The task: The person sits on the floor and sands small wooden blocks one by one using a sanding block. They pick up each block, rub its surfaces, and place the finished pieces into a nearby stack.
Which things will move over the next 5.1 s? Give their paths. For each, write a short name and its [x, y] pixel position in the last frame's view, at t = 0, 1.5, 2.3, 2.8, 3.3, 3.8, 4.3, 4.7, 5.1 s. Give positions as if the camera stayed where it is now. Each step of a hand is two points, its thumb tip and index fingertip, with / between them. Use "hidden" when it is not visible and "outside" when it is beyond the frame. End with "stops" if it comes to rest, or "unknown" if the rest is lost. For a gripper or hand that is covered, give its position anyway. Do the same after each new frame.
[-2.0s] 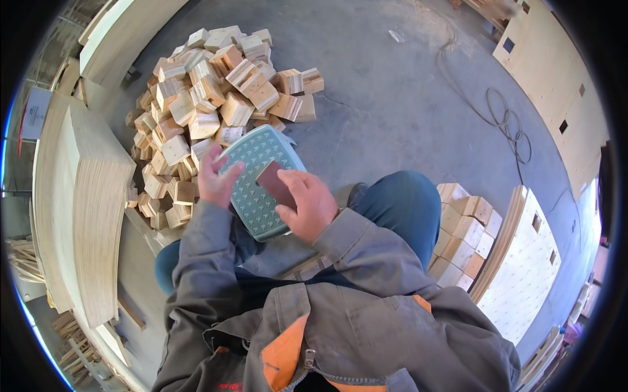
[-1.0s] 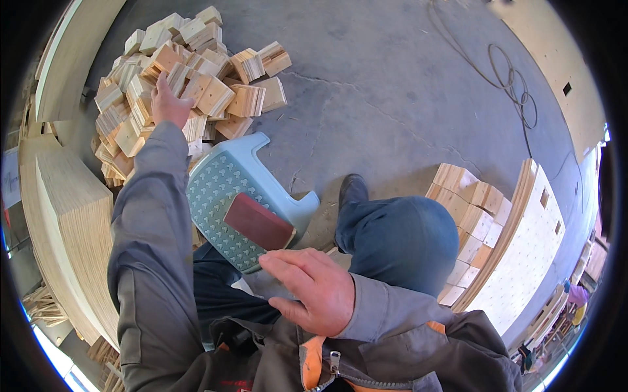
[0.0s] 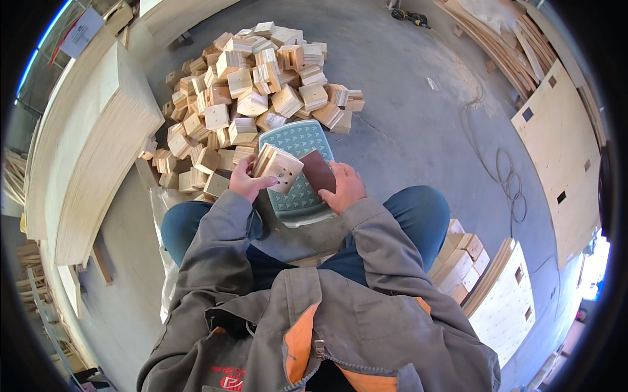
reddish-brown sanding block: [318, 172] [312, 170] [330, 154] [325, 165] [314, 192] [297, 151] [314, 192] [299, 149] [311, 189]
slotted plywood block: [278, 169] [285, 175] [298, 164] [298, 165] [305, 162] [301, 167] [309, 162] [303, 168] [309, 162]
left hand: [273, 180]/[257, 156] [296, 189]/[273, 151] [300, 186]/[275, 149] [304, 190]/[275, 154] [311, 180]/[289, 161] stops
right hand: [322, 193]/[332, 161] [313, 197]/[322, 165] [328, 176]/[344, 147] [326, 190]/[333, 158] [323, 215]/[310, 192] [306, 174]/[296, 149] [321, 216]/[308, 191] [306, 175]/[293, 153] [317, 213]/[303, 190]

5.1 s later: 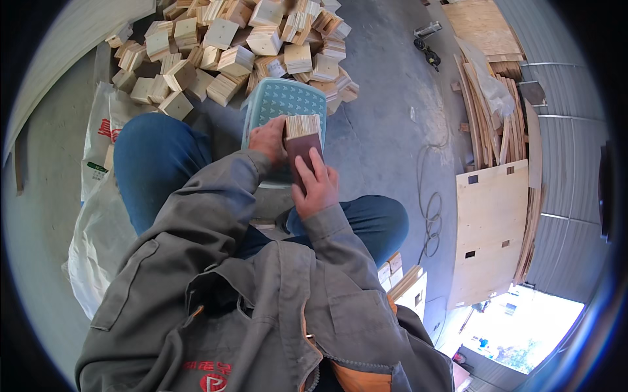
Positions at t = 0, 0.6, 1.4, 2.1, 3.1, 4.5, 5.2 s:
reddish-brown sanding block: [305, 160] [308, 110] [303, 132] [307, 170] [314, 162] [326, 106] [319, 156]
slotted plywood block: [302, 129] [293, 132] [289, 135] [305, 133] stops
right hand: [297, 185]/[297, 158] [301, 137]/[303, 110] [298, 158]/[298, 132] [300, 196]/[299, 171] [304, 188]/[306, 162] [318, 125]/[322, 102] [307, 179]/[312, 153]

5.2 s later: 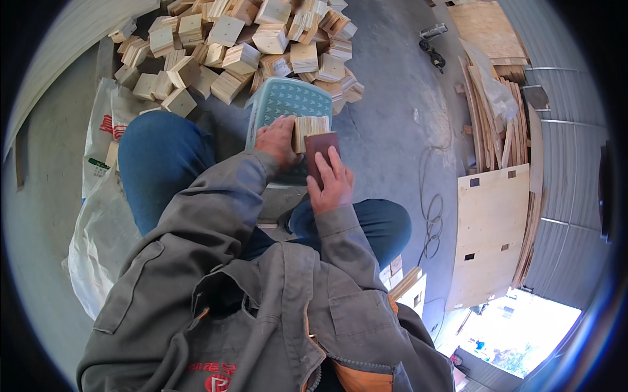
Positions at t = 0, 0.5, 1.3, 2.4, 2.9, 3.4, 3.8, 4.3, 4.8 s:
reddish-brown sanding block: [324, 158] [332, 106] [320, 124] [324, 135] [334, 144] [341, 175] [333, 171] stops
slotted plywood block: [310, 132] [308, 136] [299, 136] [303, 136] [309, 137] [312, 136] [309, 140] [303, 149] [306, 133]
left hand: [298, 154]/[294, 122] [300, 149]/[297, 132] [300, 143]/[299, 132] [309, 158]/[304, 122] [306, 159]/[301, 122] [312, 156]/[300, 118] [302, 156]/[297, 126] [301, 160]/[295, 118] [297, 149]/[297, 102]
right hand: [311, 180]/[317, 154] [320, 125]/[327, 102] [311, 145]/[314, 120] [314, 156]/[318, 130] [320, 166]/[329, 139] [332, 189]/[351, 172] [329, 181]/[341, 167] [327, 180]/[338, 167] [326, 181]/[345, 164]

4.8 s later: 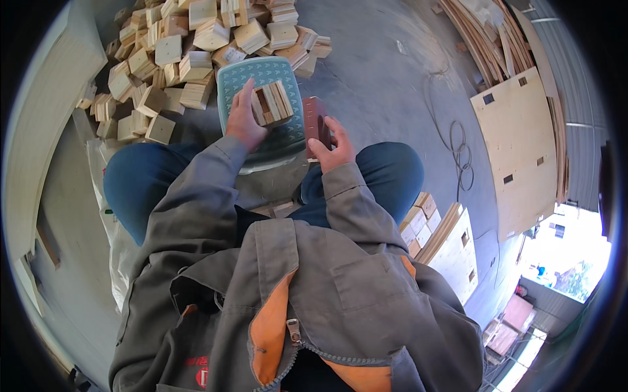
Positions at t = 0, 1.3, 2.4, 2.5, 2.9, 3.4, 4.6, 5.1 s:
reddish-brown sanding block: [316, 127] [313, 104] [305, 88] [309, 113] [320, 151] [332, 142] [325, 146] [322, 146]
left hand: [271, 123]/[249, 79] [277, 117]/[260, 89] [278, 131]/[261, 95] [279, 130]/[260, 95] [281, 129]/[260, 84] [288, 124]/[282, 109] [287, 116]/[285, 114] [284, 112]/[281, 107]
right hand: [311, 143]/[326, 119] [307, 129]/[317, 91] [300, 114]/[313, 81] [302, 140]/[319, 105] [314, 173]/[331, 143] [325, 159]/[343, 136] [319, 161]/[336, 137] [318, 161]/[333, 137]

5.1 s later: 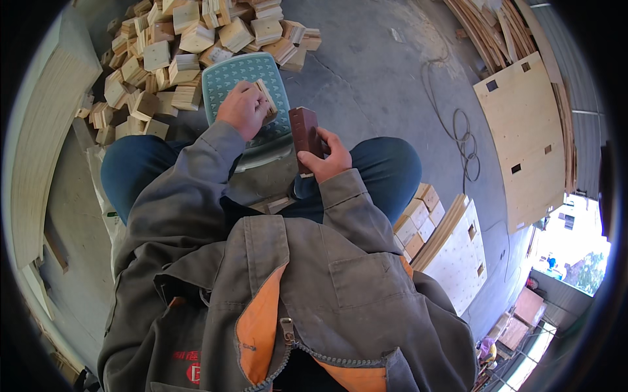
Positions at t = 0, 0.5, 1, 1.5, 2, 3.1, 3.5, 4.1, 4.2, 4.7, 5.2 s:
left hand: [265, 107]/[261, 102] [270, 111]/[267, 111] [270, 109]/[265, 110] [270, 113]/[267, 113] [269, 111]/[265, 108] [268, 146]/[267, 133] [271, 119]/[268, 110] [270, 115]/[268, 112] [270, 114]/[267, 113] [271, 114]/[267, 113] [233, 105]/[229, 105]

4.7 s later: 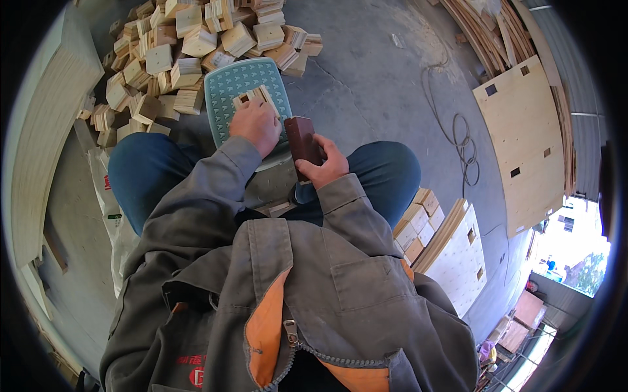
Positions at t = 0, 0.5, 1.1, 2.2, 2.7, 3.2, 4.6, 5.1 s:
reddish-brown sanding block: [303, 146] [304, 145] [276, 148] [275, 133] [265, 117] [264, 114] [252, 97] [271, 119]
left hand: [273, 120]/[269, 118] [236, 110]/[232, 110] [258, 138]/[229, 95] [267, 123]/[241, 99] [266, 120]/[243, 96] stops
right hand: [299, 162]/[315, 134] [298, 160]/[315, 133] [279, 175]/[289, 137] [277, 160]/[282, 126] [267, 145]/[273, 110] [266, 140]/[272, 105] [257, 124]/[257, 93] [272, 144]/[272, 113]

